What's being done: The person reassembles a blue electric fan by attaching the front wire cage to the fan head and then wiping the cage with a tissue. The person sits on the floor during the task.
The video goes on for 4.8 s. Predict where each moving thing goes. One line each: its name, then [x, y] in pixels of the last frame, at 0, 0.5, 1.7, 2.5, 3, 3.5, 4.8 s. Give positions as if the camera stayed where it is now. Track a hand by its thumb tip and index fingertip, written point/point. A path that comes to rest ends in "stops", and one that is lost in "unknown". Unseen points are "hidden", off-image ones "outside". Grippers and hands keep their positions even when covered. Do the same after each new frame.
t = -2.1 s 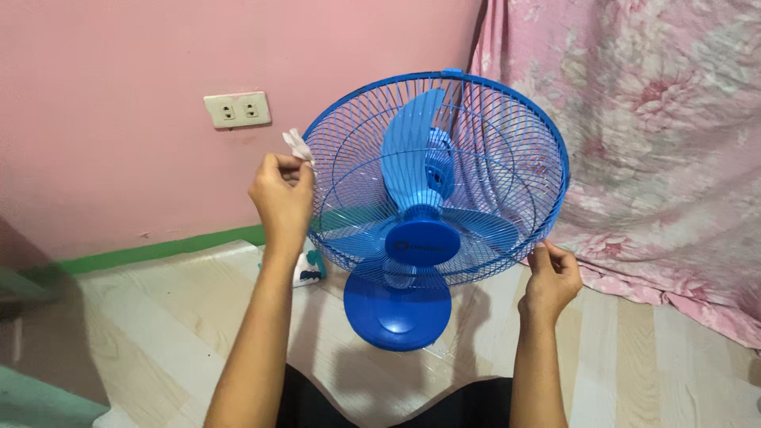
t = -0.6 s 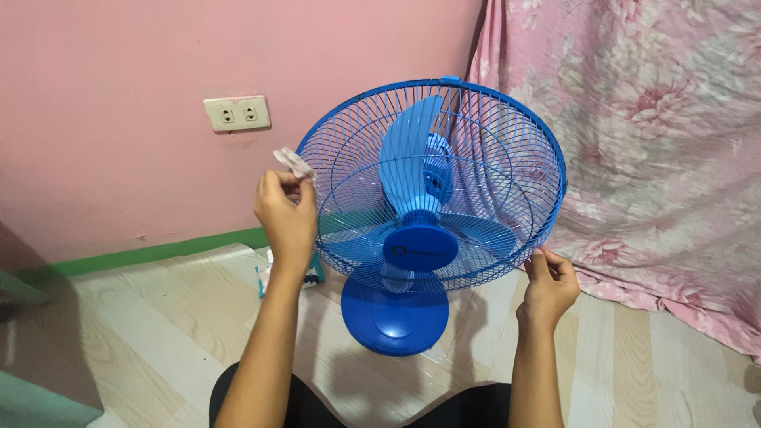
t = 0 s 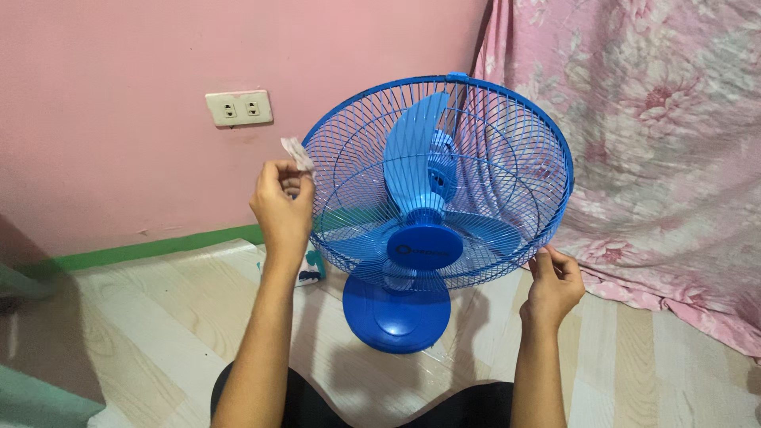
crumpled white tissue: [297, 153] [312, 176] [307, 185] [293, 173] [312, 204] [287, 180] [285, 187]
left hand: [306, 175]/[296, 169] [321, 189]/[311, 188] [321, 191]/[311, 195] [296, 187]/[292, 182] [319, 217]/[312, 212] [293, 196]/[289, 195] [293, 198]/[288, 201]

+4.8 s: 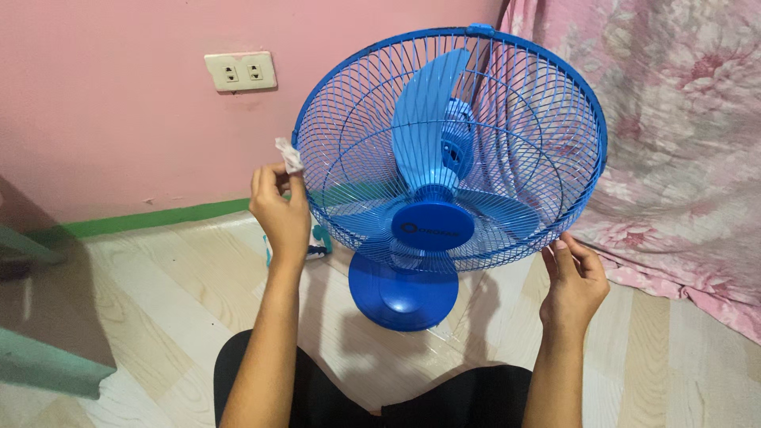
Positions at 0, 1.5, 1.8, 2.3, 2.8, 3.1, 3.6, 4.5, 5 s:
crumpled white tissue: [289, 156] [497, 234] [516, 233] [529, 233] [523, 234] [506, 234] [523, 236] [508, 234] [549, 232]
left hand: [298, 169]/[293, 171] [411, 255]/[409, 239] [379, 240]/[341, 208] [379, 243]/[335, 210] [378, 242]/[336, 209] [378, 242]/[335, 209] [378, 242]/[336, 211] [377, 242]/[336, 210] [368, 238]/[335, 210]
right hand: [562, 245]/[566, 238] [494, 254]/[506, 242] [509, 249]/[523, 242] [525, 241]/[538, 232] [519, 242]/[530, 235] [499, 243]/[509, 237] [517, 243]/[526, 237] [500, 242]/[508, 238] [543, 239]/[551, 237]

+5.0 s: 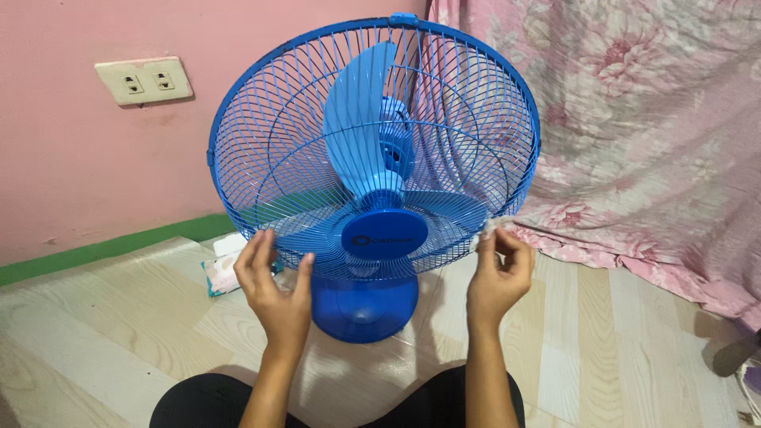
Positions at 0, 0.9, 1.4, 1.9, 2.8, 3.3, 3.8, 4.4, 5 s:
crumpled white tissue: [492, 227] [460, 238] [493, 229] [450, 239] [447, 237] [453, 236] [469, 234] [482, 229] [485, 227]
left hand: [311, 256]/[269, 230] [267, 244]/[243, 229] [259, 247]/[241, 231] [260, 249]/[242, 232] [263, 249]/[243, 231] [273, 250]/[242, 232] stops
right hand: [487, 234]/[495, 232] [458, 247]/[465, 244] [485, 236]/[494, 234] [449, 246]/[454, 246] [443, 245]/[450, 244] [450, 242]/[457, 242] [464, 240]/[472, 241] [477, 235]/[488, 235] [483, 232]/[492, 232]

